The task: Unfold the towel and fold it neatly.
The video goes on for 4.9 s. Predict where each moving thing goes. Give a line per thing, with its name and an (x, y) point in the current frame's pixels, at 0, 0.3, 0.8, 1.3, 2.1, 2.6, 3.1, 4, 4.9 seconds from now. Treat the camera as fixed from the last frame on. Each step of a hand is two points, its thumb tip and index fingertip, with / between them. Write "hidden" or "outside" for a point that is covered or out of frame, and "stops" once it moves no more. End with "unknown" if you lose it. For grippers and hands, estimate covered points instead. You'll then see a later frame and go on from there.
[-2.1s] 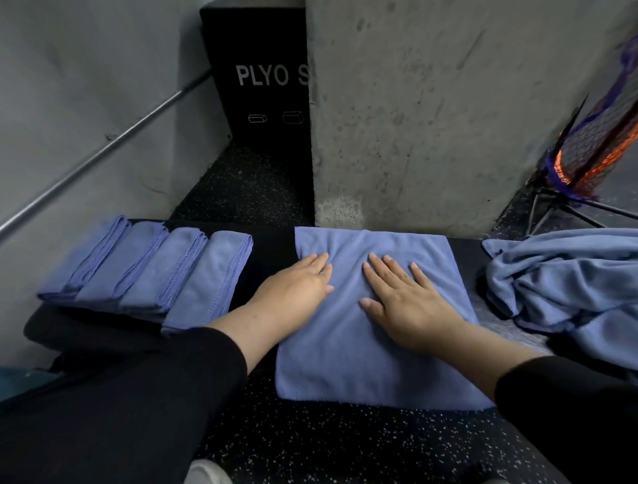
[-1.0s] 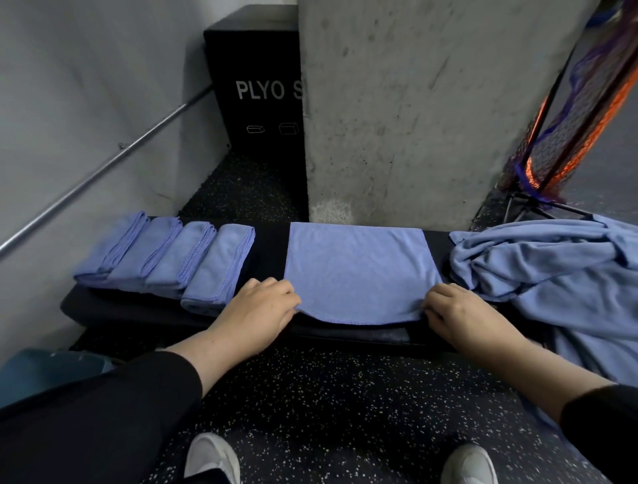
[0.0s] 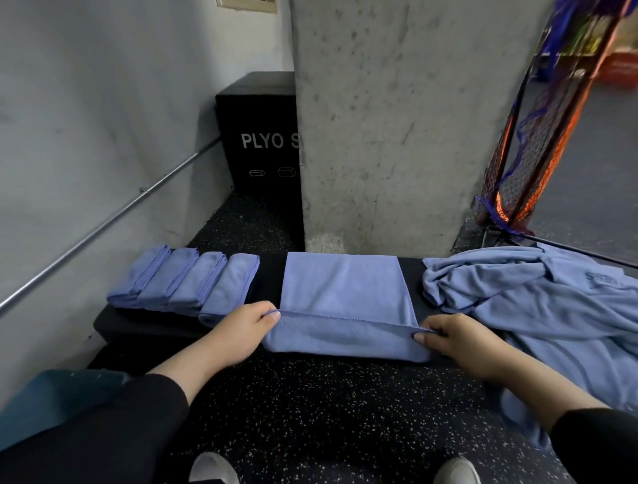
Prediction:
blue microfiber towel: (346, 307) (345, 323) (341, 310) (342, 317) (343, 309) (342, 320) (341, 311) (343, 317) (344, 324)
left hand: (276, 313)/(265, 329) (275, 316)/(269, 330) (289, 271)/(287, 282) (289, 297)/(278, 308) (295, 268)/(288, 282) (290, 290)/(281, 302) (275, 249)/(276, 263) (282, 259)/(278, 270) (294, 277)/(296, 277)
right hand: (413, 337)/(427, 347) (412, 327)/(418, 338) (387, 276)/(394, 290) (383, 298)/(390, 311) (380, 266)/(384, 285) (384, 290)/(391, 305) (401, 248)/(398, 266) (396, 257)/(402, 271) (382, 282)/(387, 280)

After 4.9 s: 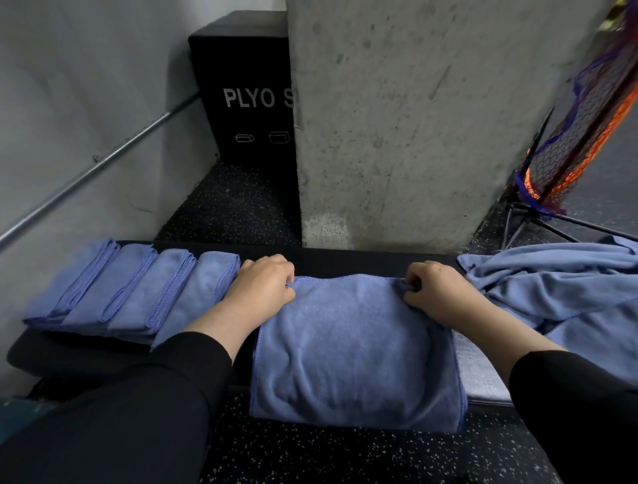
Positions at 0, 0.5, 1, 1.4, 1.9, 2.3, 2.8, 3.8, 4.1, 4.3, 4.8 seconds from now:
blue microfiber towel: (357, 351) (357, 349) (364, 359) (375, 383) (379, 363) (393, 374) (357, 297) (356, 315) (356, 315) (355, 314) (361, 317)
left hand: (287, 284)/(290, 284) (283, 287)/(287, 288) (252, 274)/(254, 273) (226, 272)/(232, 269) (187, 222)/(193, 236) (199, 231)/(216, 253) (255, 196)/(256, 187) (300, 356)/(298, 309) (309, 382)/(300, 340) (326, 388)/(318, 348) (270, 352)/(264, 363)
right hand: (408, 291)/(414, 290) (412, 268)/(416, 270) (449, 267)/(461, 269) (492, 265)/(509, 273) (544, 217)/(571, 235) (563, 226)/(555, 235) (437, 210)/(455, 188) (447, 372)/(445, 363) (449, 389)/(439, 366) (443, 361)/(442, 358) (459, 352)/(482, 368)

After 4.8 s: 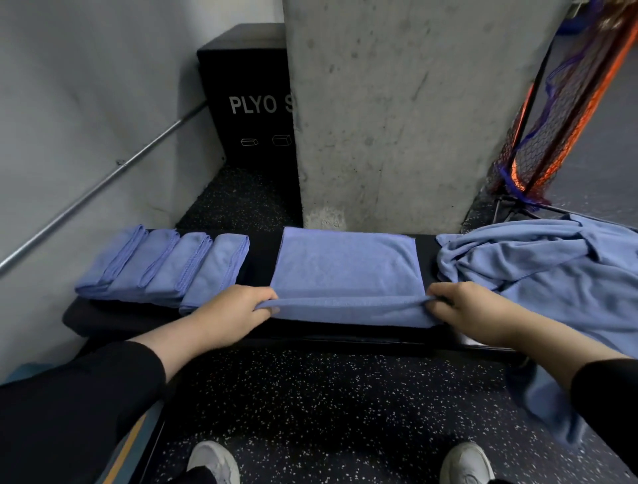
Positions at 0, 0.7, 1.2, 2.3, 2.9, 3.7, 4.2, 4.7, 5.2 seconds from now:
blue microfiber towel: (349, 279) (353, 295) (350, 293) (326, 280) (328, 270) (340, 296) stops
left hand: (275, 308)/(271, 317) (283, 263)/(273, 272) (315, 278)/(318, 254) (283, 317)/(279, 314) (291, 342)/(299, 304) (308, 265)/(295, 279) (324, 261)/(323, 247) (329, 299)/(327, 264) (328, 328)/(328, 286)
right hand: (428, 304)/(445, 314) (423, 257)/(432, 269) (388, 264)/(393, 256) (324, 279)/(324, 279) (327, 317)/(328, 317) (374, 270)/(391, 288) (370, 245)/(377, 245) (357, 296)/(356, 267) (366, 322)/(362, 298)

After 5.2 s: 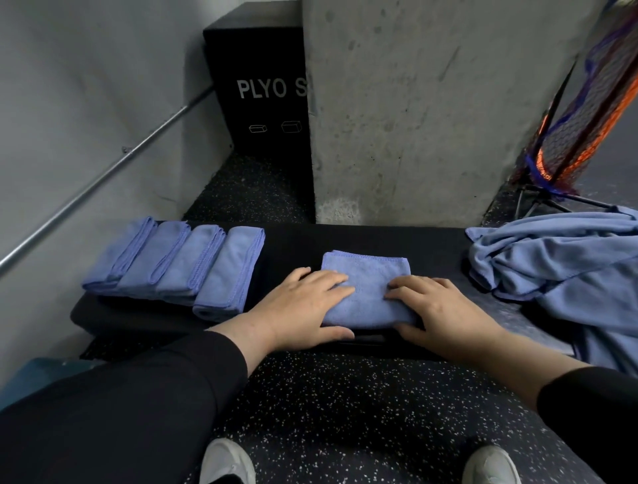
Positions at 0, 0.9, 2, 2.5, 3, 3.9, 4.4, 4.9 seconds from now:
blue microfiber towel: (366, 289) (362, 290) (295, 256) (137, 227) (117, 226) (127, 236) stops
left hand: (354, 331)/(352, 284) (334, 280)/(327, 274) (273, 267)/(261, 241) (112, 248)/(107, 255) (94, 244)/(82, 251) (78, 231)/(69, 224) (292, 206)/(290, 199) (498, 262)/(486, 254)
right hand: (395, 325)/(389, 297) (386, 286)/(393, 277) (312, 214)/(309, 225) (160, 198)/(168, 197) (134, 198)/(146, 196) (132, 181)/(140, 181) (363, 244)/(364, 236) (563, 278)/(562, 260)

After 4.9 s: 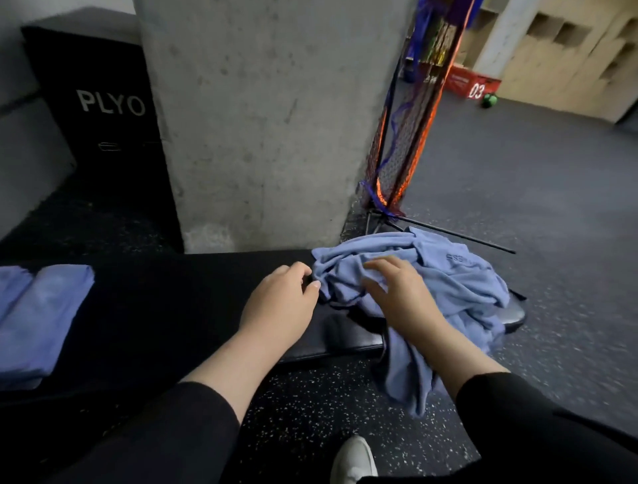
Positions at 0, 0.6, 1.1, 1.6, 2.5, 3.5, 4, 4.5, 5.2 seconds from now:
blue microfiber towel: (444, 284) (433, 305) (414, 279) (336, 270) (180, 282) (170, 331) (210, 297) (197, 302) (212, 299)
left hand: (315, 278)/(310, 272) (322, 278)/(319, 271) (309, 241)/(316, 241) (230, 245)/(252, 252) (60, 200)/(74, 239) (63, 271)/(46, 306) (165, 295)/(150, 305) (134, 333)/(123, 340) (174, 287)/(182, 288)
right hand: (365, 285)/(366, 271) (449, 230)/(443, 243) (352, 215)/(345, 227) (264, 249)/(255, 255) (201, 268)/(228, 263) (289, 235)/(296, 260) (252, 294)/(273, 298) (254, 317)/(268, 315) (245, 250)/(243, 268)

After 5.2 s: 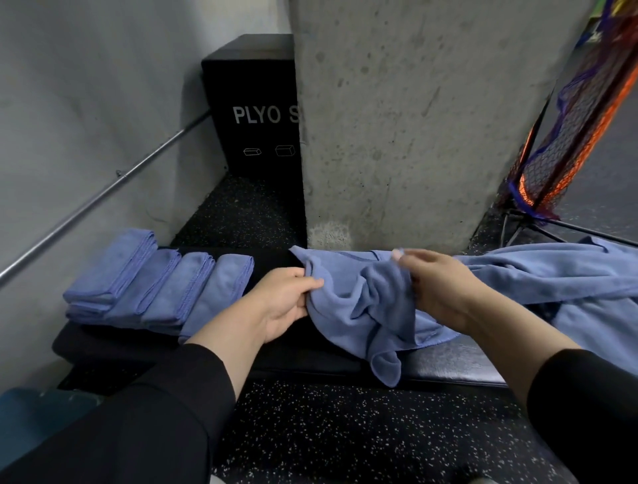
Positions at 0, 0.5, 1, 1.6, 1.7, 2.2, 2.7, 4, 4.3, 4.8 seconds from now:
blue microfiber towel: (364, 304) (354, 312) (349, 308) (356, 300) (355, 294) (355, 303) (357, 310) (356, 297) (353, 298) (360, 316)
left hand: (321, 285)/(326, 286) (315, 257)/(325, 254) (296, 272)/(287, 239) (286, 277)/(295, 254) (283, 272)/(289, 253) (288, 294)/(298, 277) (294, 323)/(294, 298) (301, 323)/(291, 332) (307, 321)/(273, 329) (269, 337)/(260, 347)
right hand: (392, 256)/(385, 273) (380, 275)/(381, 290) (401, 270)/(392, 275) (437, 257)/(427, 264) (436, 260)/(432, 266) (419, 297)/(416, 292) (422, 330)/(430, 322) (425, 334)/(424, 324) (436, 336)/(442, 333) (455, 345)/(461, 364)

